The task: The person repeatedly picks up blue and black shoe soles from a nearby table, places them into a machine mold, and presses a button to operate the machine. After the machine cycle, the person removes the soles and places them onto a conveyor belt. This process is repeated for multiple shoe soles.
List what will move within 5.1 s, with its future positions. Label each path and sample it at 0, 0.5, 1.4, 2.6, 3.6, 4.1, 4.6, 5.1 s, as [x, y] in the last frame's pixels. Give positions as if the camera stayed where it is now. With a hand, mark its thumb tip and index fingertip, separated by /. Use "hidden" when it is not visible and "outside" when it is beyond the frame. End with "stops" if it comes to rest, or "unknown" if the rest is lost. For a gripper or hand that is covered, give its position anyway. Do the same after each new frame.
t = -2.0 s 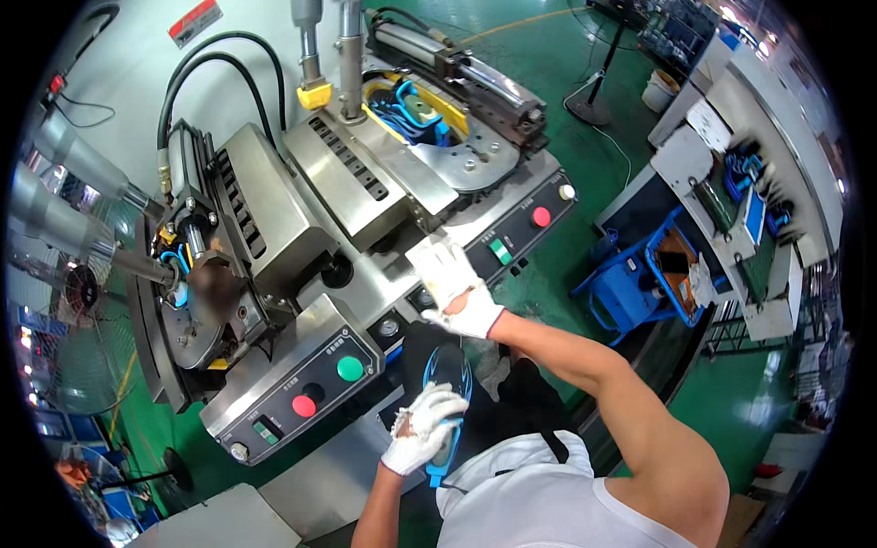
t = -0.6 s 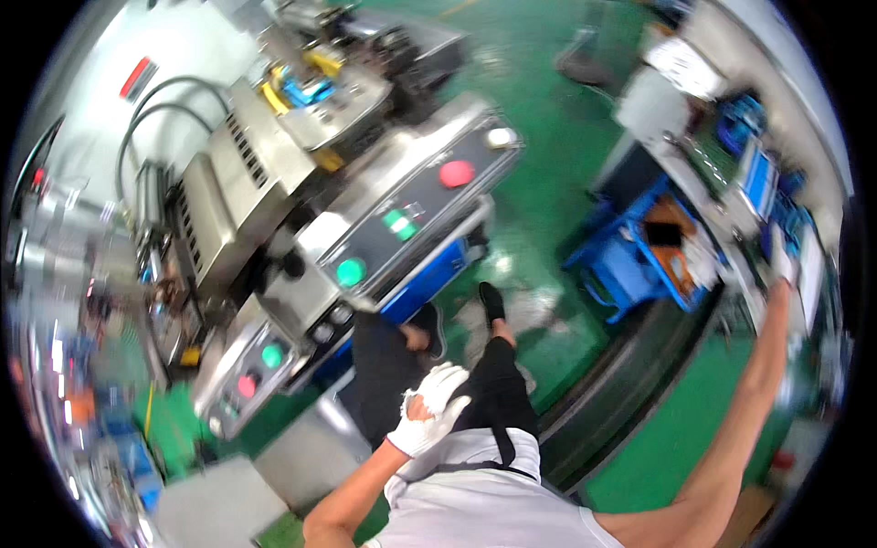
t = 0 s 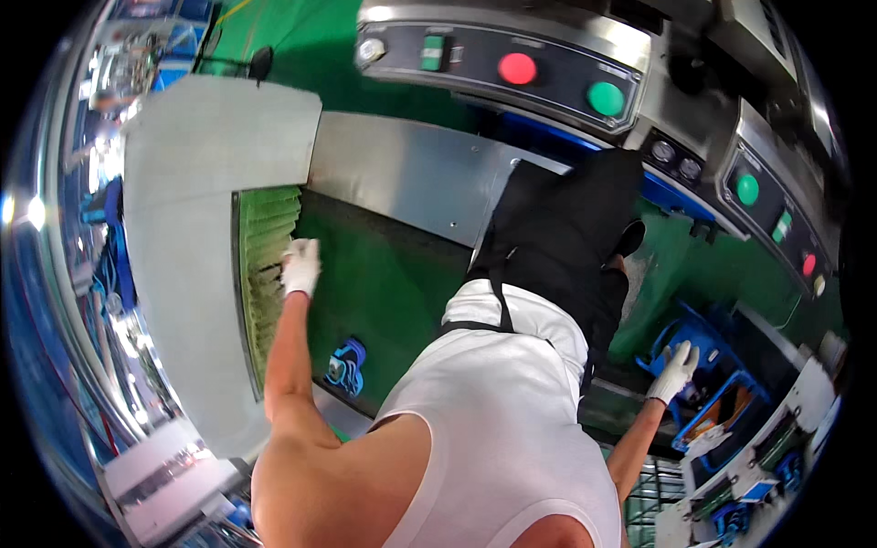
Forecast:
blue and black shoe: [347, 366] [347, 366] [376, 259] [636, 258] outside outside outside outside
blue and black shoe: outside outside outside outside [366, 159] [367, 161] [365, 166] [403, 184]
left hand: [322, 237]/[316, 240] [338, 361]/[335, 376] [380, 252]/[375, 247] outside [378, 194]/[357, 179] [372, 206]/[351, 186] [372, 196]/[351, 178] [391, 198]/[375, 172]
right hand: [688, 349]/[692, 348] [694, 283]/[711, 273] [450, 261]/[454, 212] [606, 330]/[617, 301] outside outside outside [535, 187]/[574, 120]

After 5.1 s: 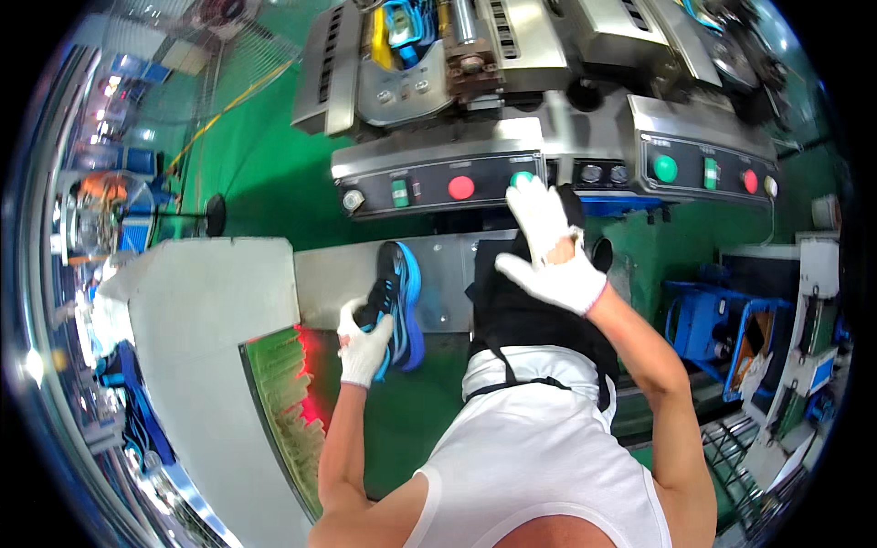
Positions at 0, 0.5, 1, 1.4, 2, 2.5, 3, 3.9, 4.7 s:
blue and black shoe: [395, 304] [747, 310] [833, 358] [837, 337] [841, 322] stops
blue and black shoe: [702, 14] [702, 14] [702, 14] [702, 14] [702, 14] [676, 40] [690, 24] [803, 425] [814, 410]
left hand: [387, 319]/[365, 301] [694, 327]/[710, 281] [703, 371]/[734, 342] [573, 260]/[568, 244] [565, 253]/[567, 243] [558, 265]/[556, 250] [556, 255]/[554, 243] [544, 230]/[543, 221] [558, 237]/[554, 228]
right hand: [502, 262]/[510, 194] [621, 357]/[684, 336] [817, 342]/[811, 359] [822, 317]/[821, 330] [733, 195]/[747, 177] [654, 33]/[673, 38] [686, 18]/[704, 34] [807, 419]/[798, 432] [800, 403]/[804, 401]

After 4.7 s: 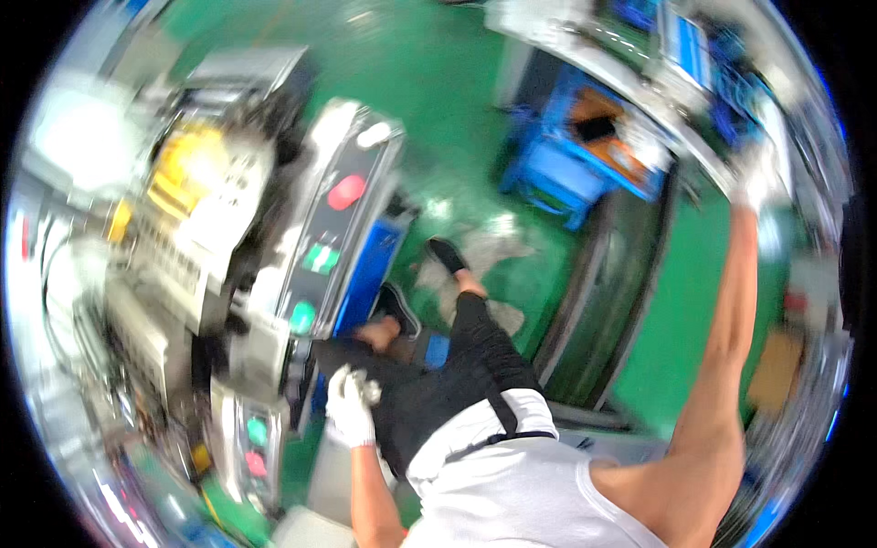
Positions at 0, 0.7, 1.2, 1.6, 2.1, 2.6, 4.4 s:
left hand: [353, 373]/[349, 364] [390, 344]/[381, 333] [381, 347]/[374, 334] [383, 348]/[377, 332] [386, 352]/[382, 334] [378, 358]/[379, 338] [193, 434]/[176, 424]
right hand: [724, 132]/[726, 118] [353, 408]/[343, 406] [351, 402]/[342, 401] [354, 401]/[348, 400] [356, 403]/[350, 403] [356, 409]/[351, 407] [339, 401]/[335, 392]

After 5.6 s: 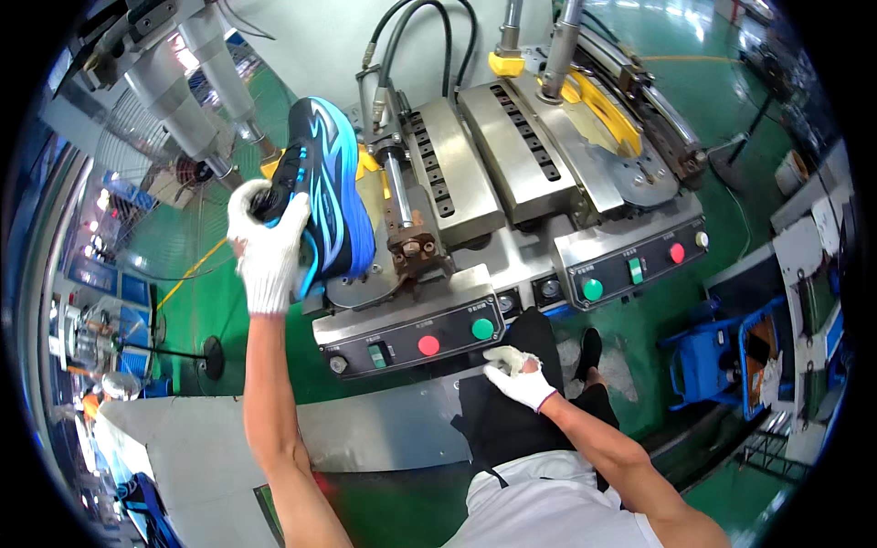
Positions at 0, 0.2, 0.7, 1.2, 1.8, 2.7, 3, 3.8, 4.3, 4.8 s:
blue and black shoe: [318, 199] [423, 284] [660, 393] [762, 401] [836, 289] hidden hidden [837, 283] stops
left hand: [297, 200]/[267, 184] [377, 315]/[350, 292] [668, 376]/[659, 359] [730, 426]/[752, 398] [547, 385]/[543, 371] [569, 376]/[566, 369] [570, 371]/[569, 362] [529, 380]/[530, 367] [527, 373]/[530, 361] [525, 373]/[530, 364]
right hand: [489, 371]/[489, 358] [510, 394]/[517, 344] [605, 459]/[674, 409] [741, 433]/[760, 427] [824, 276]/[825, 296] [546, 396]/[533, 377] [516, 396]/[510, 389] [496, 416]/[489, 400] [503, 410]/[495, 397] [500, 408]/[493, 396]

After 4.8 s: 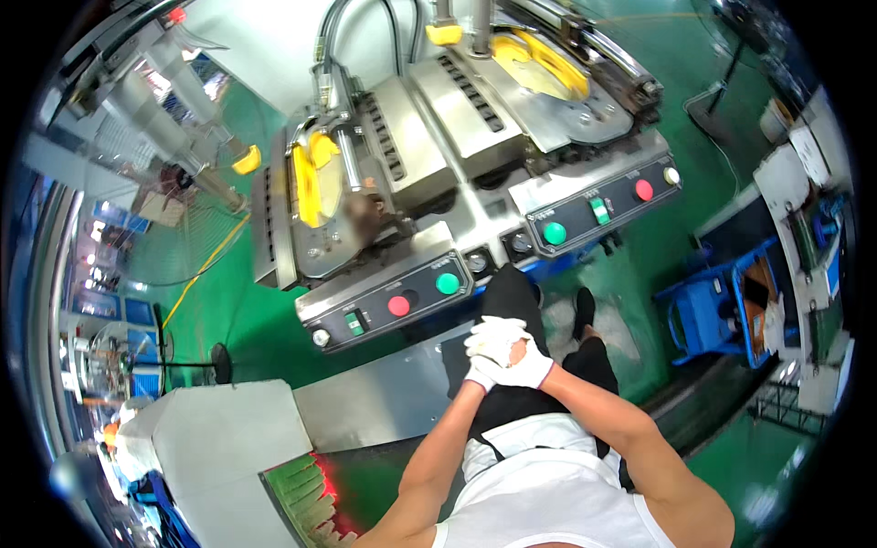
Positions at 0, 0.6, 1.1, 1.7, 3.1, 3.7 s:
left hand: [503, 331]/[508, 322] [489, 330]/[497, 324] [494, 313]/[476, 318] [496, 328]/[499, 321] [497, 321]/[490, 313] [495, 332]/[493, 329]
right hand: [477, 366]/[469, 355] [459, 360]/[462, 345] [454, 355]/[452, 348] [458, 354]/[466, 346] [466, 354]/[465, 336] [731, 299]/[733, 318]

